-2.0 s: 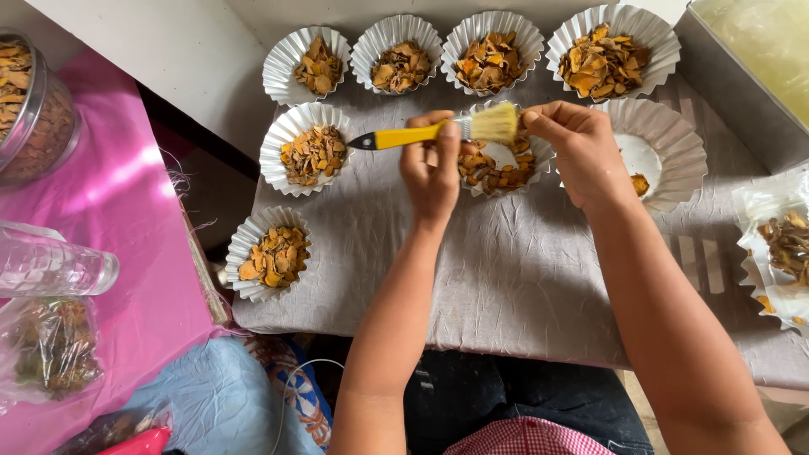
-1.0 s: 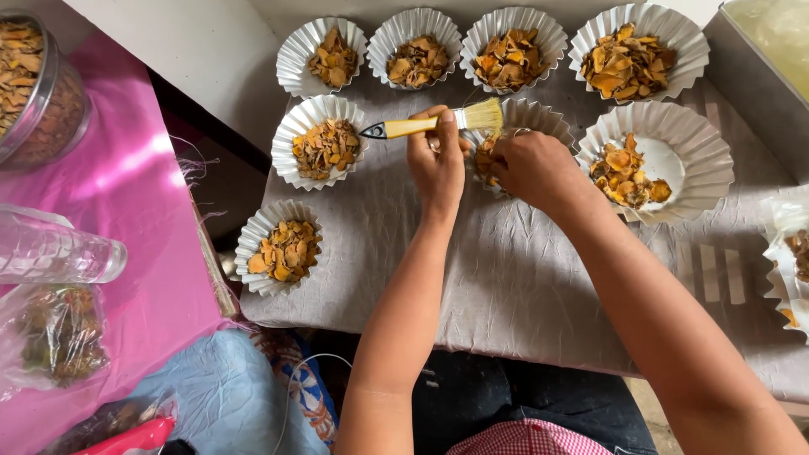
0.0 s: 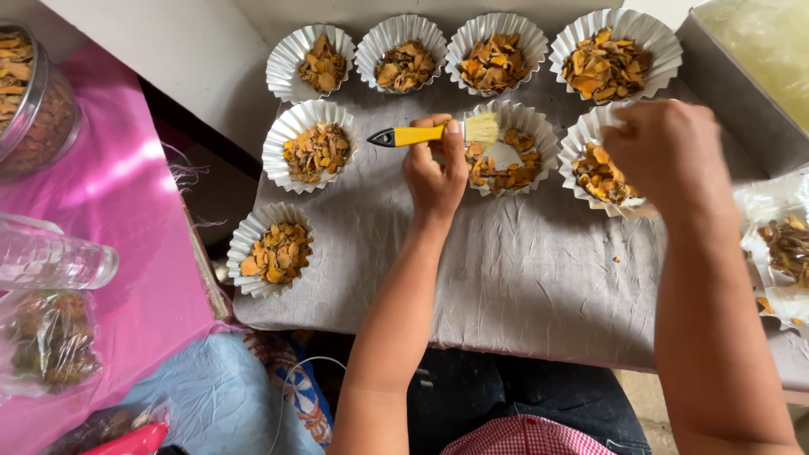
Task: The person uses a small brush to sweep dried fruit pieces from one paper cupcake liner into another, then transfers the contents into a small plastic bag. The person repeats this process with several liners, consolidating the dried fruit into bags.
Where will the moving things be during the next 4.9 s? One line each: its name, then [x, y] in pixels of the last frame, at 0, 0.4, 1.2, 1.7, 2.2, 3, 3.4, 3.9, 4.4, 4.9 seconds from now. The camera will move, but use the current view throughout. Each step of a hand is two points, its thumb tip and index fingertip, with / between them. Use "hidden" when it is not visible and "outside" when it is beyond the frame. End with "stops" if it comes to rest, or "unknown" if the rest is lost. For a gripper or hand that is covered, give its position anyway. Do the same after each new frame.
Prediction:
dried orange-brown slice: hidden hidden hidden hidden hidden hidden hidden [514, 126] [579, 102] hidden
left hand: [450, 127]/[451, 126] [439, 124]/[438, 119] [455, 128]/[454, 127] [447, 126]/[444, 121] [451, 128]/[453, 122] [444, 123]/[443, 119] [440, 121]/[437, 116] [444, 122]/[448, 122] [438, 122]/[440, 119] [435, 119]/[436, 116]
right hand: [603, 137]/[617, 145] [496, 178]/[498, 169] [611, 144]/[605, 133] [507, 177]/[510, 174] [506, 134]/[508, 124] [560, 143]/[560, 134] [492, 173]/[485, 162] [505, 137]/[503, 131] [584, 122]/[578, 113] [496, 178]/[503, 161]

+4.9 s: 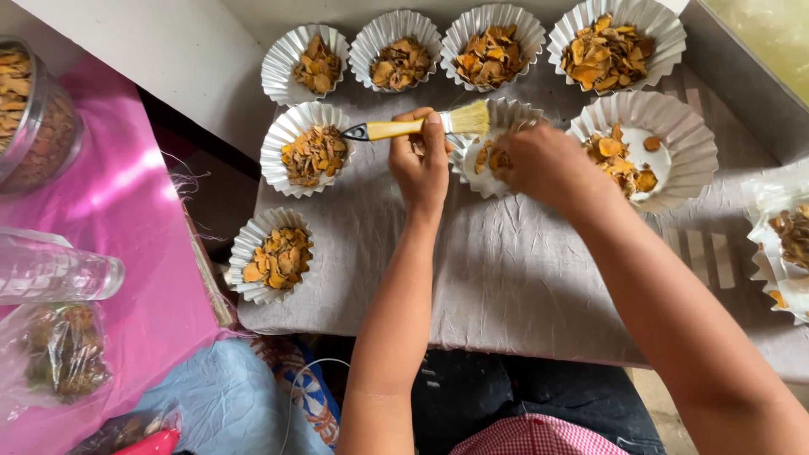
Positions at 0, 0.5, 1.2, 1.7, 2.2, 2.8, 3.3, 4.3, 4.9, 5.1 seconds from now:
yellow-handled brush: [416, 126] [417, 126] [422, 125] [422, 123] [421, 123] [441, 132] [425, 132] [422, 130] [431, 137] [428, 135]
left hand: [431, 118]/[433, 115] [434, 119]/[436, 116] [442, 122]/[444, 120] [442, 119]/[441, 115] [441, 118]/[438, 113] [460, 125]/[458, 114] [445, 126]/[439, 115] [438, 121]/[433, 115] [451, 131]/[449, 126] [447, 129]/[446, 123]
right hand: [498, 174]/[504, 157] [499, 155]/[496, 143] [572, 111]/[568, 99] [517, 158]/[517, 133] [497, 157]/[496, 149] [515, 132]/[520, 126] [577, 145]/[579, 142] [500, 160]/[505, 159] [569, 135]/[567, 130] [623, 156]/[615, 162]

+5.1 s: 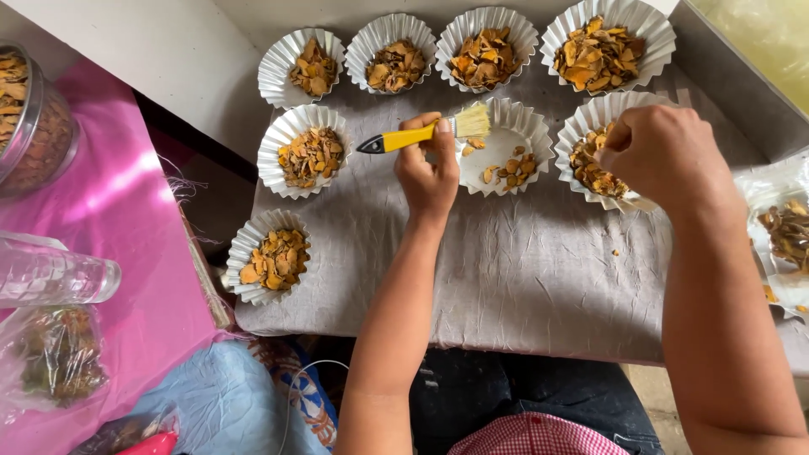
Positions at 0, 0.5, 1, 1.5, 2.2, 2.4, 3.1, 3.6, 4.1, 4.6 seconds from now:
right hand: [616, 152]/[608, 158] [508, 167]/[512, 163] [503, 127]/[510, 126] [605, 131]/[605, 126] [492, 165]/[505, 165] [490, 151]/[490, 149] [610, 128]/[603, 117] [487, 176]/[482, 140] [488, 156]/[494, 157] [517, 112]/[517, 116]

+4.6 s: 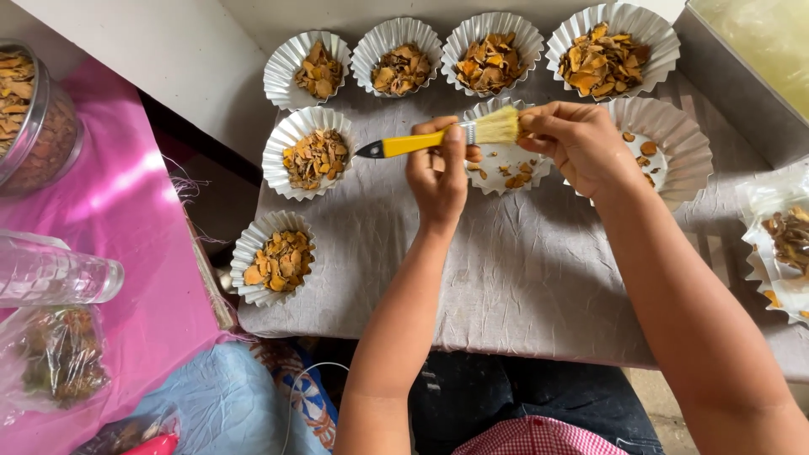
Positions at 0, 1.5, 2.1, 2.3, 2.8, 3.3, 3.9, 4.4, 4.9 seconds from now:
yellow-handled brush: [437, 139] [427, 131] [415, 131] [416, 130] [449, 135] [500, 154] [491, 151] [434, 127] [417, 130]
left hand: [452, 131]/[455, 123] [441, 122]/[442, 119] [429, 120]/[433, 119] [428, 120]/[431, 117] [470, 130]/[469, 123] [515, 158]/[511, 157] [507, 155]/[502, 153] [449, 121]/[451, 116] [428, 119]/[432, 119]
right hand: [527, 117]/[527, 121] [502, 169]/[502, 157] [490, 164]/[492, 160] [501, 150]/[497, 140] [536, 127]/[535, 116] [551, 164]/[553, 147] [552, 163]/[549, 155] [509, 168]/[513, 150] [480, 167]/[484, 154]

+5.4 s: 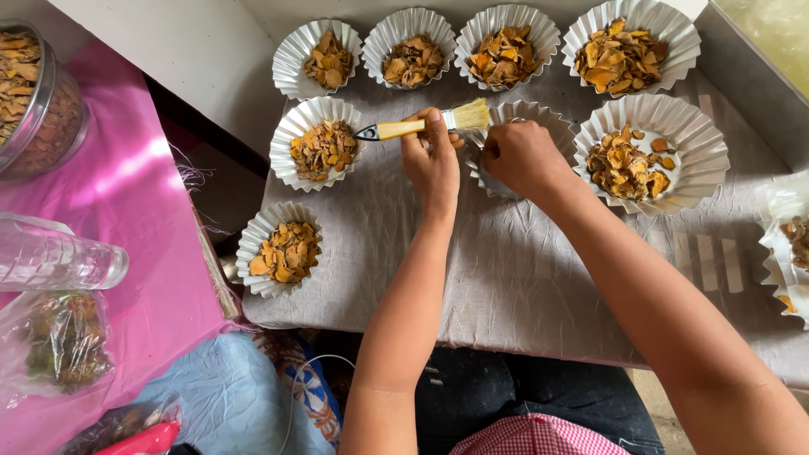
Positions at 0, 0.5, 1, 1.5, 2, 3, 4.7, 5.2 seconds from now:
left hand: [433, 113]/[437, 115] [449, 114]/[456, 113] [444, 115]/[448, 114] [439, 112]/[443, 114] [434, 111]/[439, 114] [435, 114]/[439, 113] [424, 114]/[428, 114] [428, 114]/[431, 115]
right hand: [488, 156]/[489, 152] [529, 115]/[527, 113] [608, 142]/[588, 139] [498, 169]/[498, 166] [488, 162]/[492, 163] [621, 139]/[629, 154] unknown

